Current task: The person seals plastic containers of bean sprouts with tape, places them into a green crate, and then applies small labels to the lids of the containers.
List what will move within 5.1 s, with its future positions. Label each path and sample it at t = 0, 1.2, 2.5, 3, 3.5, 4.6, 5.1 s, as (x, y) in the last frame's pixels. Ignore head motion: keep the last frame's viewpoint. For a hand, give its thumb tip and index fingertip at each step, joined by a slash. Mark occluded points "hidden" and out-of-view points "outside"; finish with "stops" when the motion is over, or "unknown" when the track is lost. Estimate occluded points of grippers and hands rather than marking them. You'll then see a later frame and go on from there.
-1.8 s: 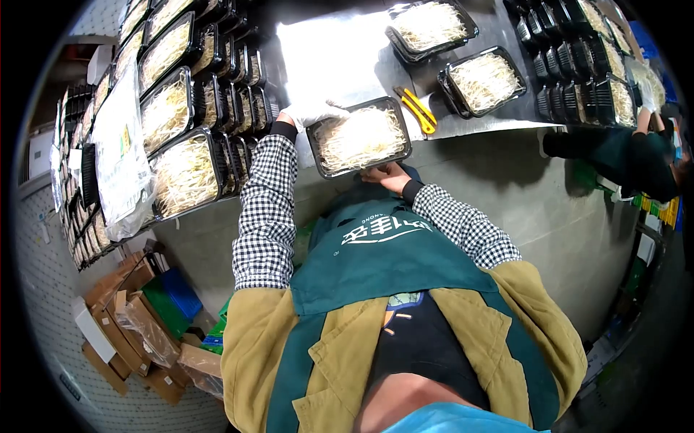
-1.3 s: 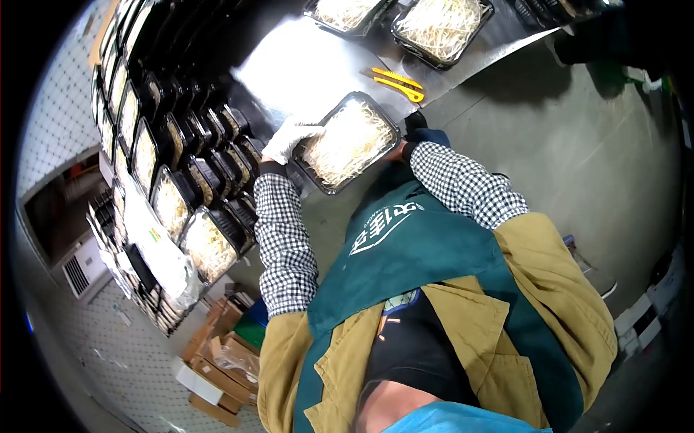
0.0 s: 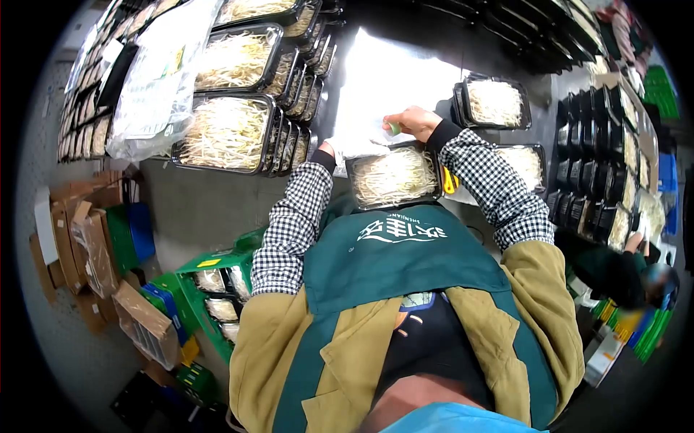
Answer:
black container of bean sprouts: (394, 176) (398, 164) (399, 166) (396, 165) (397, 163) (378, 160) (378, 160)
yellow utility knife: (448, 180) (448, 180) (463, 161) (402, 150) hidden (369, 273) (286, 333)
small green tape roll: (395, 128) hidden (400, 184) (408, 181) (408, 186) (334, 260) (286, 320)
left hand: (386, 155)/(388, 141) (397, 148)/(370, 101) (398, 164)/(399, 157) (399, 169)/(403, 171) (395, 175)/(402, 176) (323, 266)/(318, 260) (278, 305)/(283, 289)
right hand: (384, 118)/(383, 123) (406, 173)/(407, 183) (452, 140)/(453, 130) (402, 155)/(398, 150) (398, 147)/(396, 146) (333, 264)/(335, 260) (282, 330)/(273, 322)

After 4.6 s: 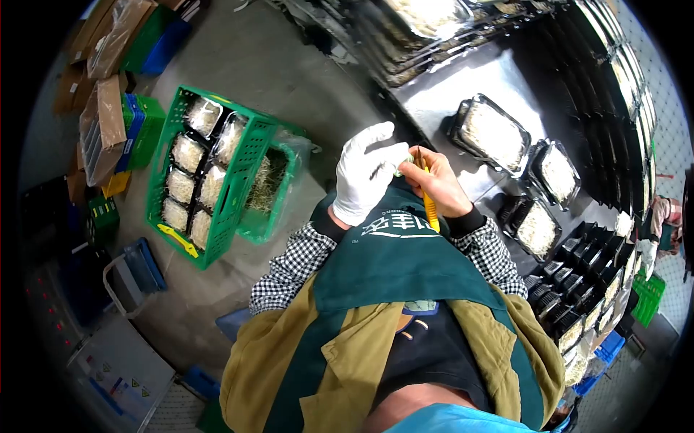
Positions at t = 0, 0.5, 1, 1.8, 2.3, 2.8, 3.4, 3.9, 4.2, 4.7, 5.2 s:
yellow utility knife: (428, 197) (282, 197) hidden hidden hidden hidden hidden hidden hidden hidden hidden
small green tape roll: (408, 161) (282, 188) hidden outside hidden hidden hidden hidden hidden hidden hidden
sheet of small green labels: hidden hidden hidden hidden hidden outside outside outside (166, 41) (118, 191) (136, 185)
left hand: (395, 157)/(401, 147) (282, 170)/(300, 160) (222, 117)/(228, 109) (230, 81)/(235, 75) (215, 141)/(225, 142) (198, 198)/(208, 155) (296, 8)/outside outside (180, 96)/(195, 73) (106, 224)/(81, 211) (137, 215)/(128, 205)
right hand: (401, 165)/(397, 165) (282, 191)/(280, 175) unknown

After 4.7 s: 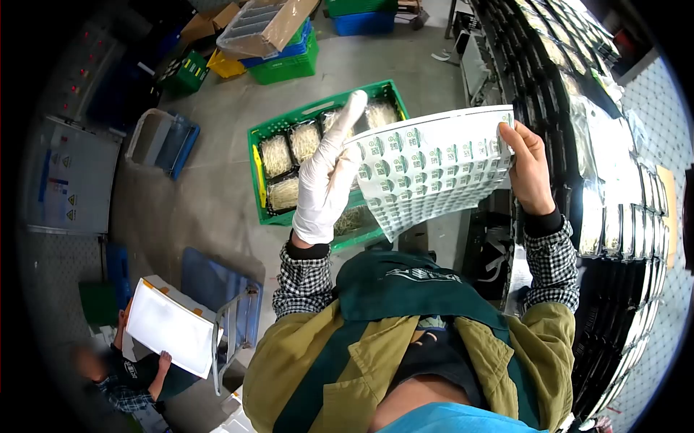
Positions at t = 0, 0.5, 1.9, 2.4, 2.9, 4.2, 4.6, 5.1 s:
sheet of small green labels: (432, 168) (403, 160) (256, 154) (272, 160) (275, 152) (261, 121) (265, 126) (244, 119)
left hand: (358, 151)/(353, 104) (351, 166)/(350, 146) (260, 145)/(260, 151) (249, 144)/(250, 152) (252, 133)/(252, 143) (259, 125)/(268, 124) (248, 122)/(258, 120) (214, 105)/(218, 107)
right hand: (501, 126)/(486, 128) (469, 151)/(454, 151) (269, 149)/(266, 142) (396, 125)/(407, 132) (399, 127)/(407, 131) (265, 124)/(260, 116) (288, 127)/(288, 123) (354, 134)/(364, 139)

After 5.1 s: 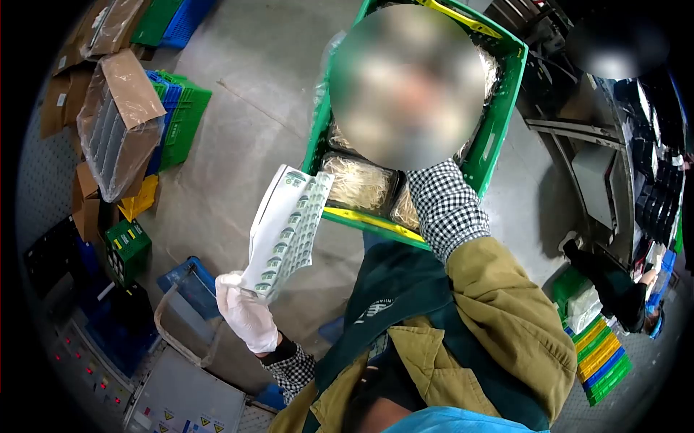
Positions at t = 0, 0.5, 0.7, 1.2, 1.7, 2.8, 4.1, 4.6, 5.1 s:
sheet of small green labels: (287, 231) (288, 210) (296, 211) (373, 264) (426, 324) (235, 216) (227, 207) (251, 235) (265, 231)
left hand: (230, 287)/(237, 279) (251, 265)/(242, 253) (268, 267)/(255, 253) (302, 312)/(287, 300) (338, 362)/(333, 354) (172, 208)/(181, 205) (182, 221)/(171, 186) (192, 217)/(192, 207) (202, 203)/(207, 196)
right hand: (406, 75)/(426, 69) (401, 84)/(407, 88) (412, 83)/(419, 80) (428, 212)/(408, 198) (498, 289)/(490, 276) (399, 143)/(401, 142) (314, 192)/(315, 185) (317, 219)/(306, 197) (381, 191)/(378, 184)

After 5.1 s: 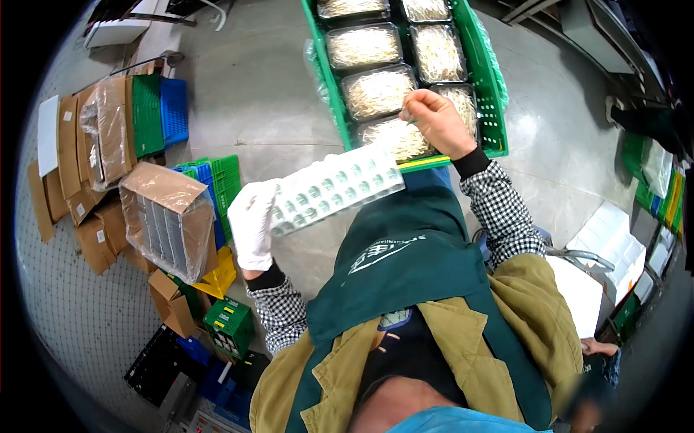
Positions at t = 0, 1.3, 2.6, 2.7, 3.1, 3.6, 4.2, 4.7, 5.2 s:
sheet of small green labels: (334, 188) (305, 176) (475, 103) (483, 107) (490, 132) (475, 153) (415, 188) (422, 170) (418, 143)
left hand: (271, 189)/(273, 185) (246, 193)/(246, 187) (428, 129)/(425, 127) (435, 133)/(434, 130) (449, 143)/(452, 142) (420, 184)/(416, 177) (378, 246)/(383, 237) (377, 219)/(384, 215) (375, 183)/(382, 183)
right hand: (406, 110)/(402, 108) (426, 85)/(437, 74) (497, 72)/(485, 70) (504, 78)/(482, 68) (491, 93)/(474, 83) (475, 68)/(462, 61) (457, 94)/(437, 81) (431, 37)/(420, 20) (440, 37)/(442, 36)

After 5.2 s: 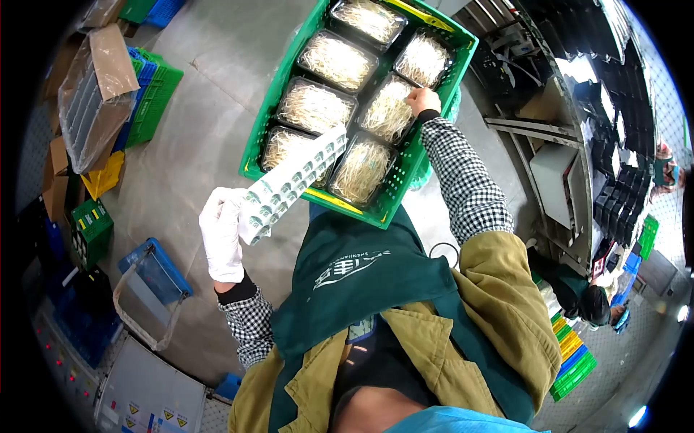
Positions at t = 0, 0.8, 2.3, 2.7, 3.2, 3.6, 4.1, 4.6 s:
sheet of small green labels: (293, 182) (448, 160) (451, 149) (443, 153) (438, 148) (467, 150) (601, 190) (625, 169)
left hand: (235, 195)/(242, 198) (420, 179)/(407, 153) (401, 157)/(404, 155) (392, 164)/(394, 163) (388, 169)/(386, 165) (429, 160)/(423, 153) (589, 193)/(584, 179) (630, 155)/(626, 150)
right hand: (408, 98)/(411, 98) (466, 139)/(456, 131) (447, 38)/(444, 33) (430, 42)/(428, 22) (427, 49)/(431, 48) (451, 48)/(450, 45) (594, 213)/(605, 213) (637, 176)/(633, 171)

